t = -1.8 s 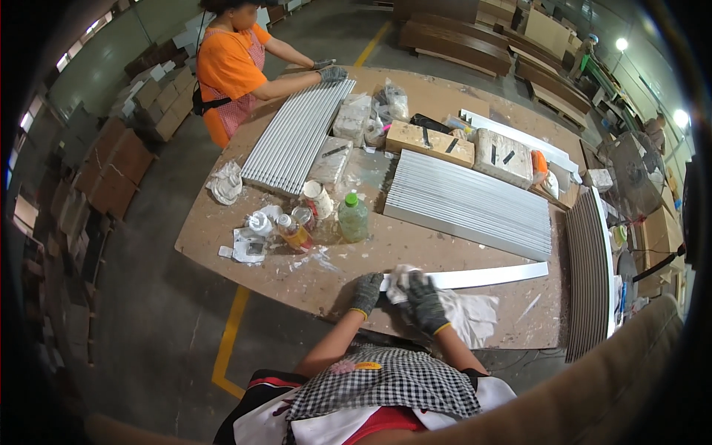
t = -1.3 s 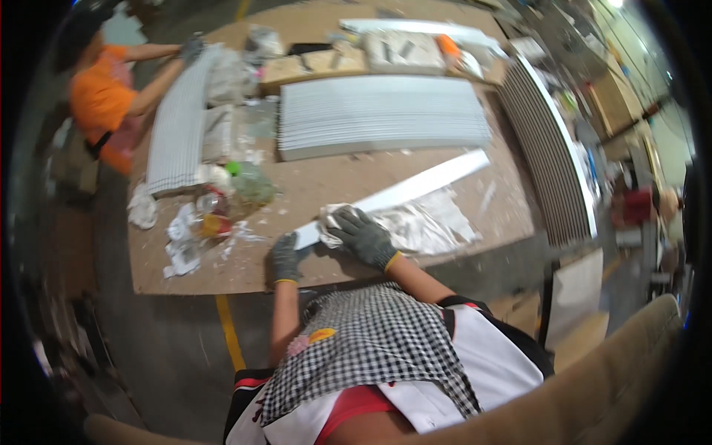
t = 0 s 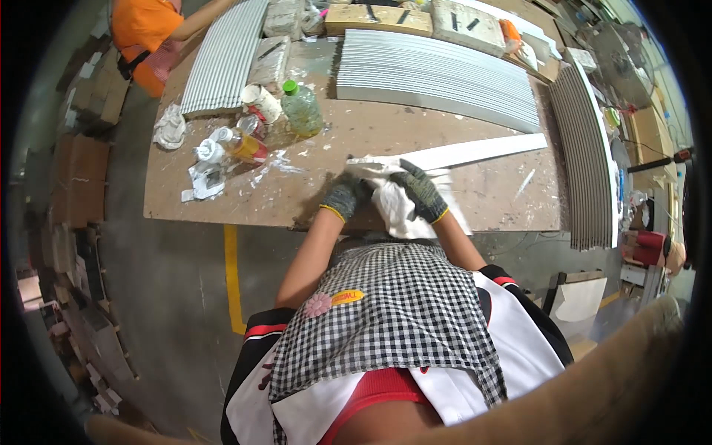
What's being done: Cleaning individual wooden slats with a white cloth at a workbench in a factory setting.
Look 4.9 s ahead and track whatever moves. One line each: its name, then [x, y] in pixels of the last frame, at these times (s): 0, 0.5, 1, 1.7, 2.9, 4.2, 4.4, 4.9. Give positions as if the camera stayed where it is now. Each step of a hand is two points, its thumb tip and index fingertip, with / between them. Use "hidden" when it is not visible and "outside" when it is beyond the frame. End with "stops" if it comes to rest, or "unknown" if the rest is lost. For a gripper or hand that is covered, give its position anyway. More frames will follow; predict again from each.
white cloth rag: [403, 200] [489, 212] [385, 192] [497, 179] [409, 175] [415, 178] stops
long white wooden slat: [456, 154] [435, 149] [433, 151] [435, 151] [262, 200] [488, 104] [562, 157] [561, 159]
left hand: [360, 170]/[371, 163] [344, 167]/[339, 155] [311, 155]/[329, 158] [323, 163]/[320, 153] [201, 230]/[232, 192] [354, 151]/[347, 125] [367, 150]/[363, 131] [351, 116]/[323, 88]
right hand: [393, 186]/[390, 175] [527, 181]/[522, 165] [332, 204]/[325, 181] [513, 156]/[518, 147] [351, 184]/[363, 142] [504, 198]/[530, 179] [542, 213]/[564, 209] [549, 200]/[567, 197]

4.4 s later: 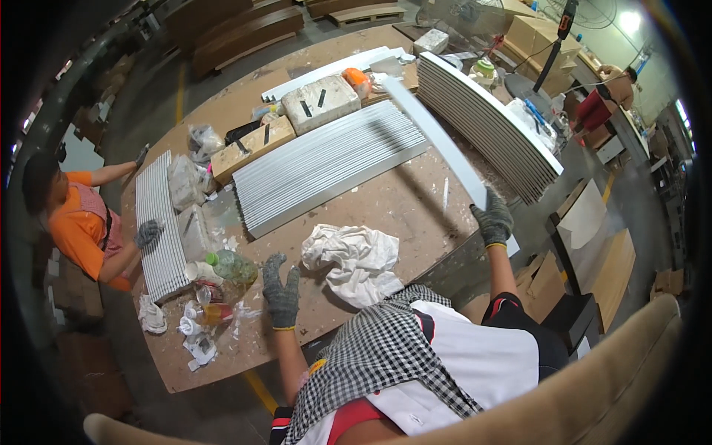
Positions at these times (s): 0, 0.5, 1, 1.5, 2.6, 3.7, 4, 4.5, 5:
white cloth rag: [353, 263] [353, 263] [349, 255] [357, 249] [395, 231] [390, 238] [397, 234] [392, 224] [371, 258]
long white wooden slat: hidden hidden [344, 198] [362, 213] [351, 247] [342, 251] [352, 246] [341, 253] [317, 293]
left hand: [293, 271]/[281, 258] [276, 242]/[242, 233] [272, 240]/[259, 233] [307, 272]/[299, 267] [303, 309]/[299, 310] [299, 313]/[293, 312] [301, 308]/[296, 306] stops
right hand: [473, 208]/[490, 188] [479, 185]/[493, 169] [367, 234]/[358, 218] [361, 237]/[349, 223] [397, 247]/[401, 227] [390, 249]/[393, 228] [396, 247]/[400, 227] [399, 241]/[402, 220] [229, 349]/[217, 342]

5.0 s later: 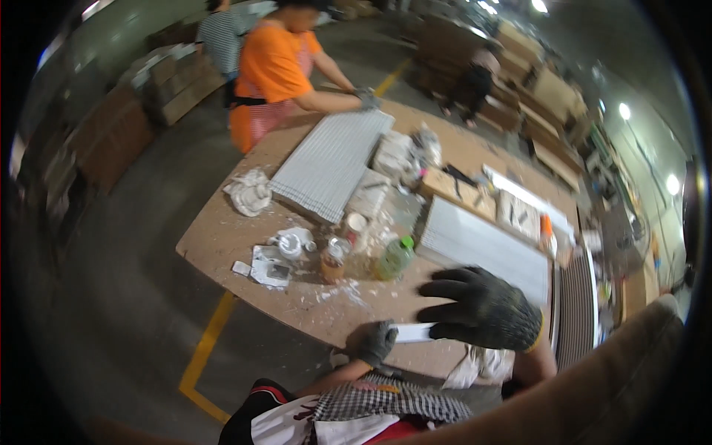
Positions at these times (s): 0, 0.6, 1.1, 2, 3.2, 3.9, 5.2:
white cloth rag: [478, 366] [478, 366] [478, 366] [478, 366] [484, 354] [523, 334] [422, 355]
long white wooden slat: [421, 332] [474, 327] [476, 327] [533, 323] [471, 322] [449, 312] [467, 317]
left hand: [402, 331]/[398, 324] [395, 323]/[389, 315] [401, 323]/[394, 319] [402, 330]/[396, 325] [386, 315]/[382, 311] [362, 302]/[359, 294] [387, 315]/[385, 304]
right hand: [448, 339]/[440, 324] outside outside [478, 386]/[456, 373] [493, 337]/[504, 328] [520, 315]/[527, 309] [410, 362]/[401, 351]

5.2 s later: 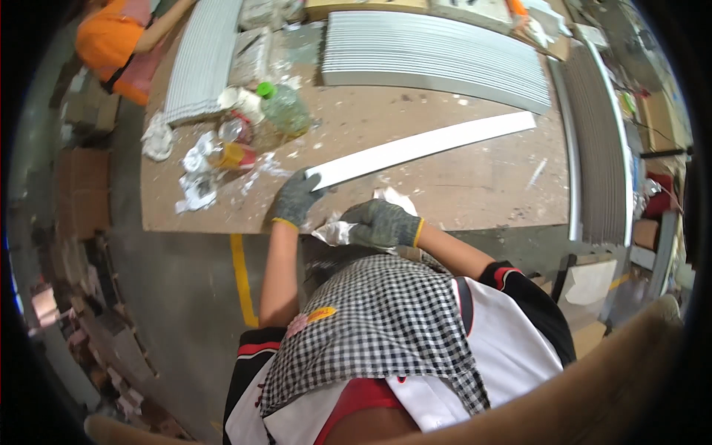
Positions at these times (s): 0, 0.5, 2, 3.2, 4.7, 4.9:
white cloth rag: [367, 217] [386, 185] [294, 87] [437, 128] [514, 159] [464, 176]
long white wooden slat: [423, 144] [432, 153] [423, 158] [399, 166] [421, 155] [420, 156]
left hand: [319, 182]/[315, 169] [309, 186]/[309, 173] [306, 189]/[304, 179] [304, 187]/[303, 179] [308, 182]/[300, 175] [308, 183]/[298, 175]
right hand: [354, 232]/[340, 221] [385, 190]/[373, 170] [306, 57]/[323, 36] [446, 124]/[440, 82] [507, 140]/[515, 133] [441, 166]/[446, 147]

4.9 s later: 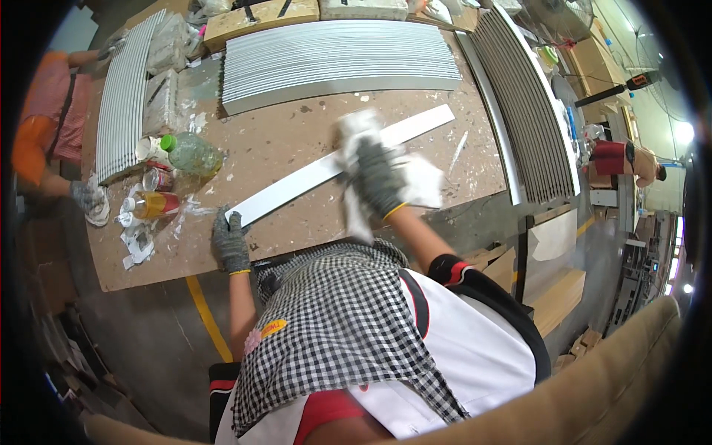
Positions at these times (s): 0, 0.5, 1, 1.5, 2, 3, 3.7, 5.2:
white cloth rag: [380, 172] [333, 201] stops
long white wooden slat: [336, 164] [326, 158] [334, 160] [335, 159] [332, 150] stops
small black scraper blade: [285, 8] [285, 8] [289, 6] [286, 12] [299, 194] [413, 112] [425, 105] [396, 121]
left hand: [234, 216]/[225, 209] [220, 219]/[219, 215] [224, 219]/[222, 220] [223, 220]/[222, 220] [214, 214]/[212, 212] stops
right hand: [356, 169]/[357, 149] [333, 142]/[326, 137] [287, 30]/[280, 16] [304, 6]/[302, 4] [320, 212]/[304, 193] [411, 119]/[412, 112] [426, 111]/[426, 104] [403, 132]/[398, 121]

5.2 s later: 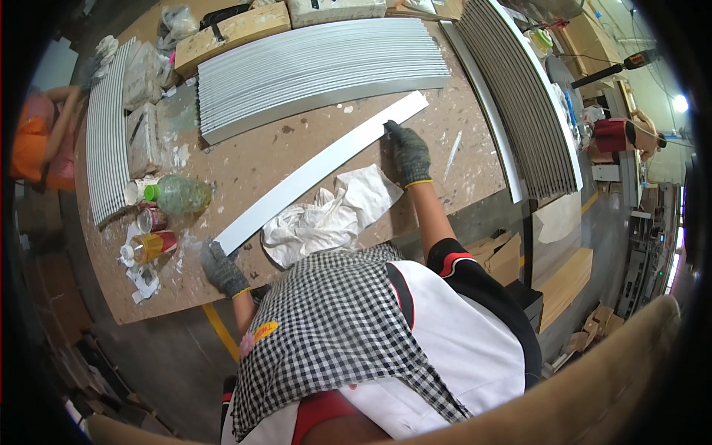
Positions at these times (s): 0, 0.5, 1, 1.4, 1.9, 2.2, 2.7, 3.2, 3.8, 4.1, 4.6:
long white wooden slat: [323, 165] [322, 164] [322, 164] [322, 164] [322, 163] [321, 163] [321, 164] [323, 164] [322, 165] [319, 165] [306, 156]
small black scraper blade: [387, 127] [402, 115] [401, 115] [406, 114] [408, 111] [413, 110] [416, 105] [381, 129] [389, 124] [382, 125] [397, 149]
left hand: [212, 244]/[210, 239] [212, 243]/[211, 238] [212, 243]/[211, 239] [212, 243]/[210, 238] [211, 244]/[210, 238] [212, 244]/[211, 238] [212, 244]/[212, 239] [214, 242]/[213, 237] [214, 243]/[213, 237] [213, 245]/[212, 239] [224, 207]/[222, 201]
right hand: [396, 137]/[390, 126] [412, 125]/[407, 112] [409, 124]/[403, 113] [414, 124]/[411, 112] [413, 122]/[410, 112] [417, 118]/[412, 109] [422, 113]/[420, 103] [392, 137]/[385, 127] [397, 136]/[391, 122] [392, 136]/[385, 123] [388, 167]/[397, 147]

